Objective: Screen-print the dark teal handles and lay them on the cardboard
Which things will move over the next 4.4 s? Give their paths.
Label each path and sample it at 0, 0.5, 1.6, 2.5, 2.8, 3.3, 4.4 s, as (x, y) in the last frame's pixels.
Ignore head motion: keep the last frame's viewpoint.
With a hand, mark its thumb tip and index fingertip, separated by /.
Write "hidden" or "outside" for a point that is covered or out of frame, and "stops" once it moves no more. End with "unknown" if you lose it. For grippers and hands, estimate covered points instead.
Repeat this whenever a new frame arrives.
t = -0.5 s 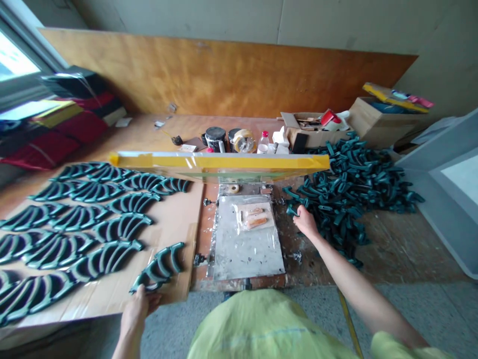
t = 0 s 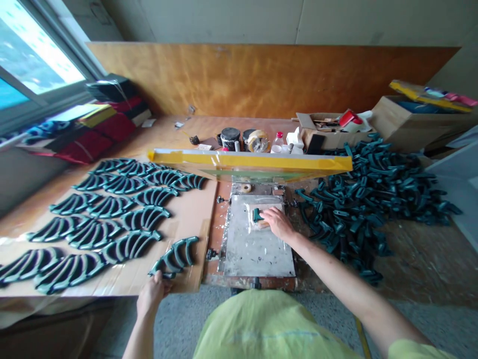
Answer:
screen printing frame with green mesh: (252, 170) (252, 170) (248, 235) (248, 237) (247, 234) (253, 172) (253, 172)
small squeegee: hidden hidden (258, 188) (261, 205) (257, 172) stops
dark teal handle: (259, 214) hidden hidden hidden hidden (262, 214) (152, 280)
left hand: (166, 271)/(169, 277) (166, 270)/(168, 280) (219, 236)/(216, 228) (217, 236)/(216, 230) (196, 218)/(210, 218) (206, 193)/(216, 191) (153, 274)/(157, 282)
right hand: (266, 220)/(259, 219) (254, 232)/(248, 220) (261, 194)/(260, 190) (262, 209)/(255, 204) (272, 178)/(269, 163) (271, 219)/(267, 213) (312, 221)/(314, 217)

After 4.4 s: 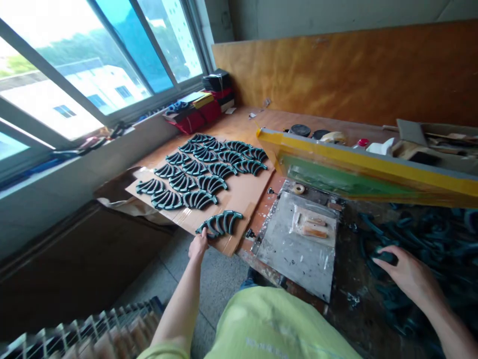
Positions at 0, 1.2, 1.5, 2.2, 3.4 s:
screen printing frame with green mesh: (344, 175) (344, 175) (344, 175) (311, 216) (293, 236)
small squeegee: (324, 176) (324, 176) (324, 176) (324, 176) (316, 218)
nested bunch of dark teal handles: (226, 222) (247, 178) (244, 179) stops
dark teal handle: (212, 227) (237, 178) stops
dark teal handle: (203, 230) (232, 179) stops
dark teal handle: (385, 257) (300, 213) (301, 211) hidden hidden
left hand: (206, 226)/(207, 234) (253, 190)/(247, 185) (251, 187)/(244, 181) (260, 184)/(268, 191) (263, 219)/(263, 214)
right hand: (374, 258)/(379, 255) (316, 229)/(310, 224) (311, 227)/(306, 219) unknown

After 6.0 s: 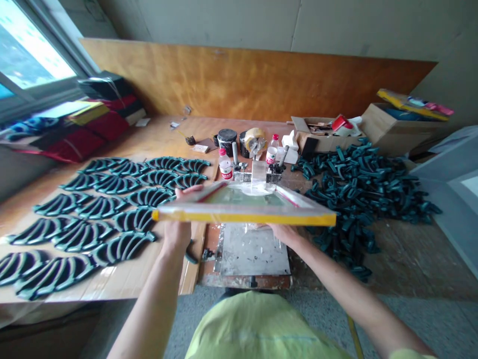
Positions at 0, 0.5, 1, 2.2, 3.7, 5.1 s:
screen printing frame with green mesh: (248, 199) (247, 235) (247, 234) (242, 171) (248, 216) (247, 235)
small squeegee: (258, 173) (259, 190) (259, 208) hidden (257, 175) (256, 184)
dark teal handle: hidden hidden hidden (234, 233) hidden (172, 254)
left hand: (181, 194)/(200, 197) (217, 239)/(213, 229) (216, 240)/(213, 231) (236, 231)/(242, 238) (184, 205)/(201, 206) (200, 225)/(207, 221)
right hand: (269, 219)/(263, 210) (260, 196)/(258, 194) (264, 212)/(260, 215) (249, 240)/(247, 238) (284, 194)/(279, 190) (258, 186)/(253, 170)

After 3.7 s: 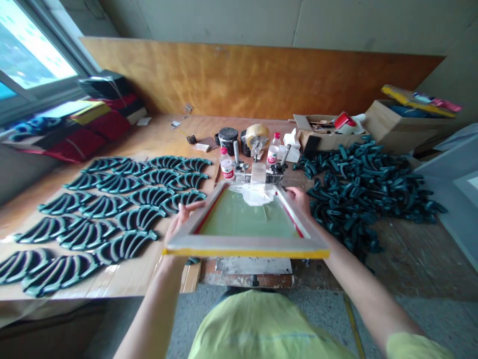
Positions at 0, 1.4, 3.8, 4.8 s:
screen printing frame with green mesh: (249, 215) (248, 233) (247, 224) (248, 234)
small squeegee: (258, 174) (257, 182) (258, 177) (257, 213)
left hand: (185, 205)/(202, 205) (202, 224)/(208, 220) (193, 216)/(206, 213) (215, 239)/(214, 232)
right hand: (285, 193)/(280, 189) (259, 185)/(254, 168) (281, 207)/(279, 204) (263, 214)/(257, 217)

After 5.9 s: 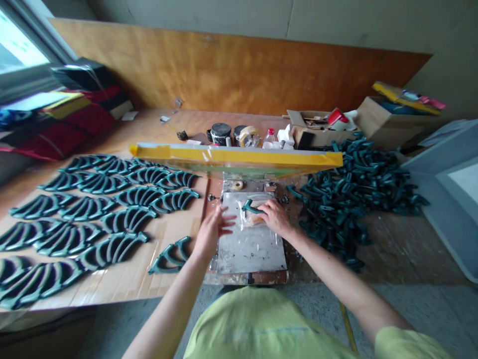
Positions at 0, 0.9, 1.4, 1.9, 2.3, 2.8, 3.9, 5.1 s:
screen printing frame with green mesh: (240, 165) (240, 165) (266, 163) (246, 213) (244, 233) (243, 232) (251, 164) (248, 169)
small squeegee: (250, 170) (250, 170) (250, 170) (250, 170) (249, 182) (258, 212) hidden hidden
dark teal handle: (252, 208) (149, 279) (144, 283) (144, 283) (144, 283) (144, 283) hidden (144, 288)
dark teal handle: hidden (302, 200) (251, 211) hidden hidden hidden (255, 212) (202, 235)
left hand: (219, 205)/(227, 207) (160, 266)/(162, 279) (171, 165)/(204, 172) (184, 204)/(201, 203) (209, 232)/(205, 221) (211, 232)/(209, 224) (176, 166)/(196, 172) (152, 283)/(155, 287)
right hand: (256, 219)/(255, 215) (296, 202)/(297, 201) (258, 216)/(252, 213) (291, 185)/(287, 181) (252, 187)/(249, 179) (261, 213)/(257, 218) (271, 202)/(271, 196) (210, 240)/(210, 239)

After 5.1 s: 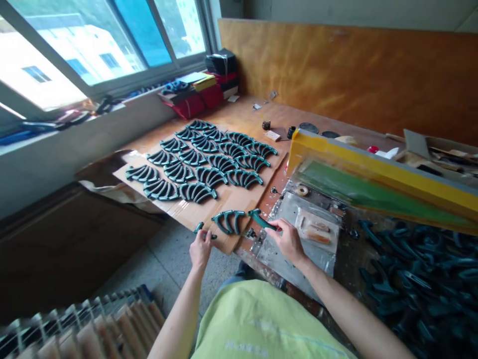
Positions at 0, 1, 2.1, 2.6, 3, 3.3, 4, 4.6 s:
dark teal handle: (262, 220) (235, 230) (333, 254) (339, 257) (345, 260) (349, 262) (330, 266) (332, 265)
white tissue: hidden hidden hidden (350, 183) (396, 209) (409, 253) (349, 265) (373, 270)
left hand: (210, 231)/(209, 235) (245, 233)/(232, 228) (357, 269)/(331, 263) unknown
right hand: (267, 229)/(267, 228) (277, 260)/(276, 264) (372, 210)/(366, 211) (350, 184)/(347, 185) (412, 212)/(402, 204) (427, 253)/(415, 246) (345, 259)/(353, 268) (373, 266)/(377, 277)

